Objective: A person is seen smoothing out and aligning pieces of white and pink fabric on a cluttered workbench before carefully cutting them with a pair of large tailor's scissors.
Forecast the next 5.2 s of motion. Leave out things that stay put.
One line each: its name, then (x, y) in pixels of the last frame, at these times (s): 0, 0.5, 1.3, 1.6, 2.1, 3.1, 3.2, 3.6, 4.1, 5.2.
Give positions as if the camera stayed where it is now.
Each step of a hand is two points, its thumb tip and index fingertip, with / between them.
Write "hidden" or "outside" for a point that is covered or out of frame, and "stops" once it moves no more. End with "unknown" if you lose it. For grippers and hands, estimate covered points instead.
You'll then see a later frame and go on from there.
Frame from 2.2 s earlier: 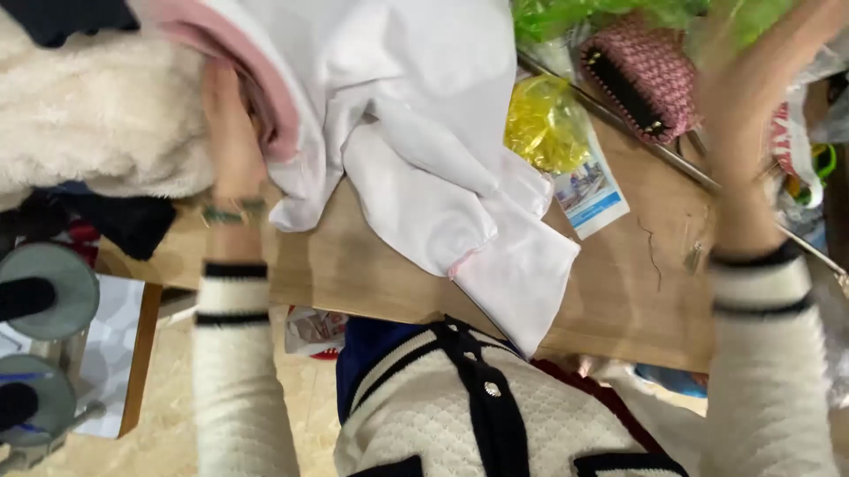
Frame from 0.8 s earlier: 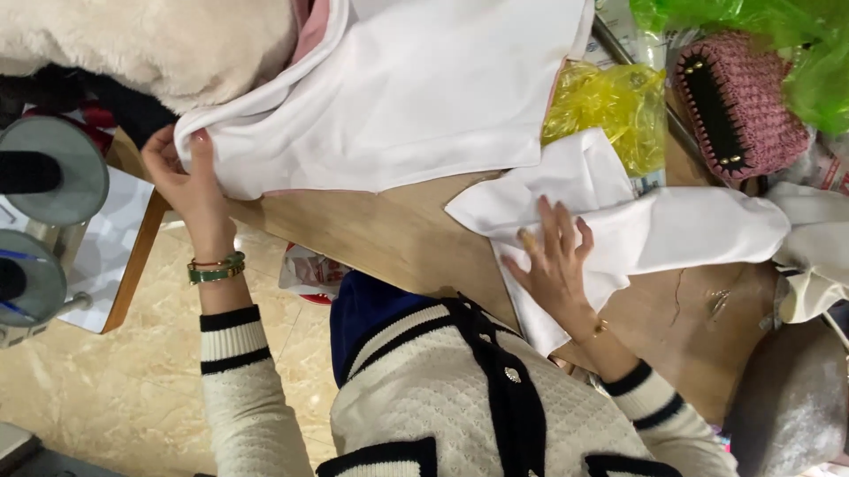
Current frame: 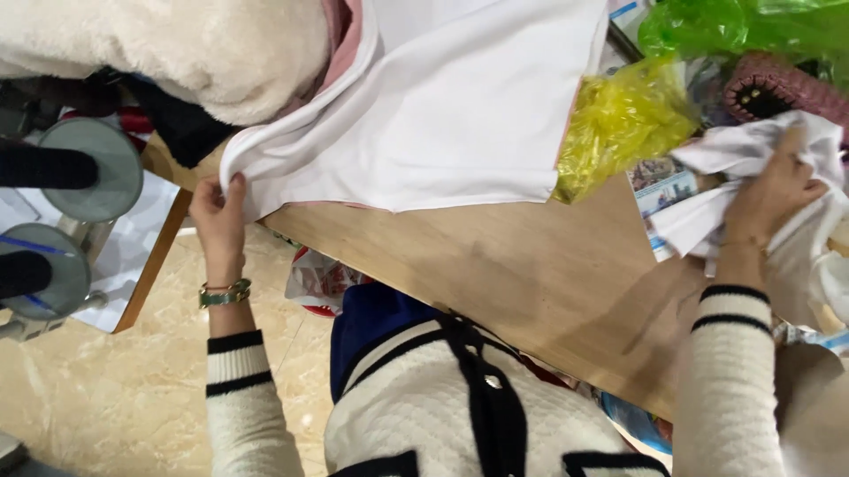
white garment with pink trim: (431, 113) (440, 110) (438, 151) (470, 159) (501, 197) (530, 210) (529, 214) (516, 174) (486, 175) (455, 148)
bunch of white fabric pieces: (749, 179) (757, 200) stops
yellow plastic bag: (621, 126) (621, 126) (777, 58) outside stops
wooden clothes hanger: hidden hidden (644, 84) (644, 84) (644, 84) (644, 84) (644, 84) (644, 84) (612, 85) outside
left hand: (238, 177)/(234, 181) (276, 179)/(226, 156) (313, 187)/(261, 163) (383, 178)/(371, 158) (423, 152)/(387, 96) (497, 116)/(496, 72) (527, 113)/(526, 81) (424, 46)/(391, 8) (478, 234)/(463, 157) (461, 223)/(459, 181)
right hand: (780, 176)/(799, 120) (614, 182)/(695, 164) unknown

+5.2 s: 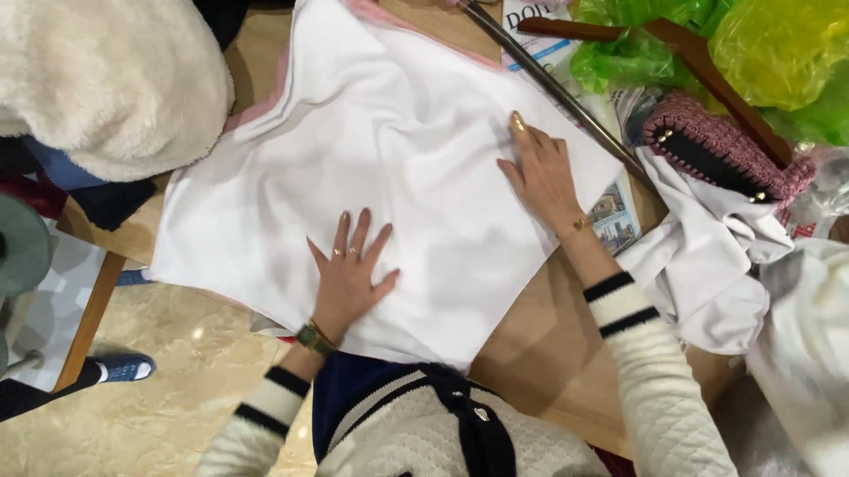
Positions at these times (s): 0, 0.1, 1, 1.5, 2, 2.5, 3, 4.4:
white garment with pink trim: (385, 192) (385, 178) (389, 208) (402, 194) (371, 151) (405, 207) (393, 223) (420, 246)
left hand: (397, 267)/(391, 225) (388, 254)/(391, 212) (370, 310)/(361, 270) (307, 255)/(254, 238) (76, 112)/(54, 98) (213, 269)/(221, 253) (278, 148)/(261, 122) (445, 237)/(460, 226)
right hand: (498, 160)/(514, 115) (508, 181)/(530, 143) (445, 97)/(472, 32) (566, 175)/(597, 127) (701, 130)/(773, 92) (592, 319)/(634, 279) (543, 230)/(580, 203) (447, 288)/(487, 258)

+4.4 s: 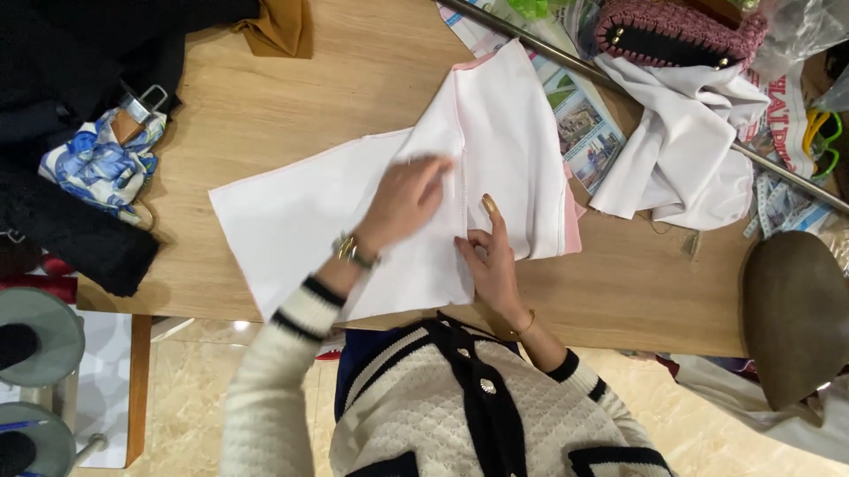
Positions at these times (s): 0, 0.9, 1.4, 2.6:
white garment with pink trim: (424, 205) (202, 190) (294, 158) (339, 166)
left hand: (445, 193)/(456, 178) (129, 224)/(117, 151) (467, 167)/(471, 121) (501, 287)/(484, 259)
right hand: (463, 243)/(490, 202) (423, 357)/(443, 323) (546, 278)/(578, 246) (520, 228)/(543, 175)

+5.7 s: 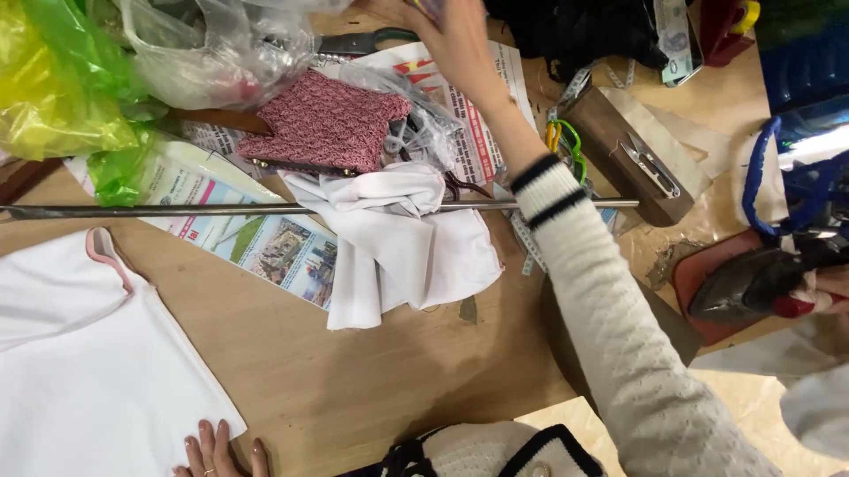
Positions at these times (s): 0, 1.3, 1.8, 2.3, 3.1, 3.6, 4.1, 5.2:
white garment with pink trim: (93, 364) (93, 364) (93, 364) (83, 390) (111, 387) stops
large tailor's scissors: (358, 42) hidden hidden (551, 452) outside (344, 467) (331, 462) (346, 442)
left hand: (255, 443)/(223, 426) (251, 448)/(220, 430) (244, 456)/(224, 437) (145, 422)/(93, 411) (278, 417)/(279, 408) (257, 428)/(259, 417) (254, 432)/(256, 427) (252, 434)/(255, 428)

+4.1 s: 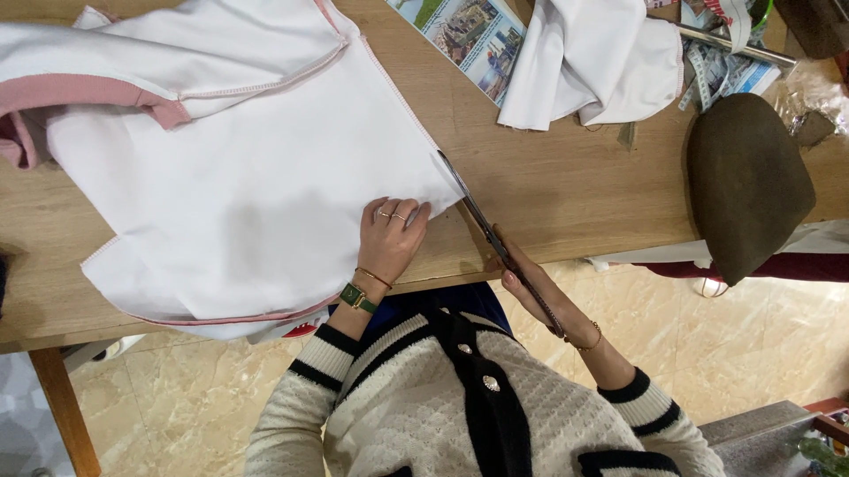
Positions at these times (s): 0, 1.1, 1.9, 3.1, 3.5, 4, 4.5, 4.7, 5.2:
white garment with pink trim: (245, 172) (246, 170) (245, 165) (238, 164) (242, 153) stops
large tailor's scissors: (501, 248) (500, 241) (475, 209) (441, 177) (433, 169) (410, 145) (413, 143) (409, 137) (398, 128)
left hand: (421, 215)/(427, 207) (421, 215)/(427, 208) (423, 215)/(428, 212) (422, 210)/(418, 192) (349, 67)/(356, 40) (344, 62)/(347, 32) (344, 63)/(344, 32) stops
right hand: (501, 267)/(495, 223) (500, 249)/(491, 228) (469, 214)/(469, 197) (432, 181)/(433, 179) (432, 182)/(445, 202) (407, 163)/(425, 178) (410, 163)/(429, 174) (398, 155)/(418, 156) (389, 147)/(413, 148)

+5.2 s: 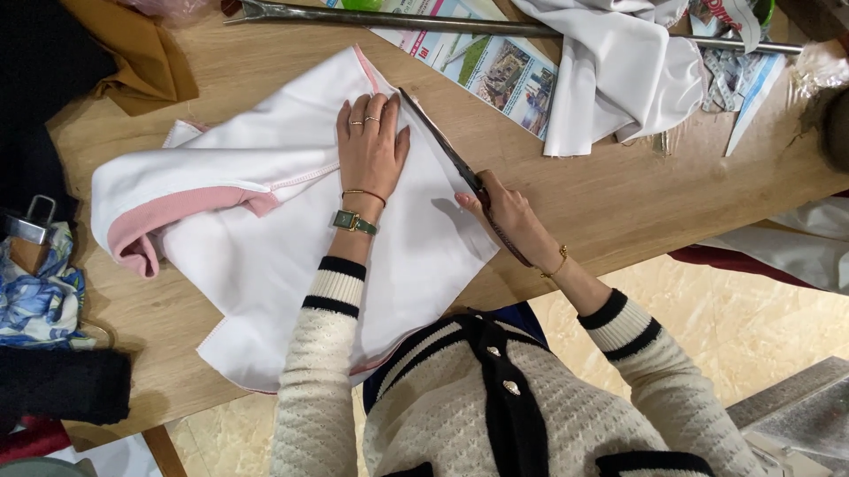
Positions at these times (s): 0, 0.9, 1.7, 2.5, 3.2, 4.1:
white garment with pink trim: (312, 219) (316, 210) (334, 230) (369, 210) (349, 242) (323, 258)
large tailor's scissors: (467, 176) (551, 176) (564, 149) stops
left hand: (406, 126)/(395, 95) (398, 120)/(391, 83) (400, 282)/(378, 279) (413, 283)/(413, 267) (294, 306)/(289, 302) (182, 280)/(175, 287)
right hand: (459, 194)/(475, 189) (539, 212)/(573, 160) (573, 183)/(593, 123) (441, 238)/(441, 173) (393, 384)/(373, 319) (450, 159)/(452, 104)

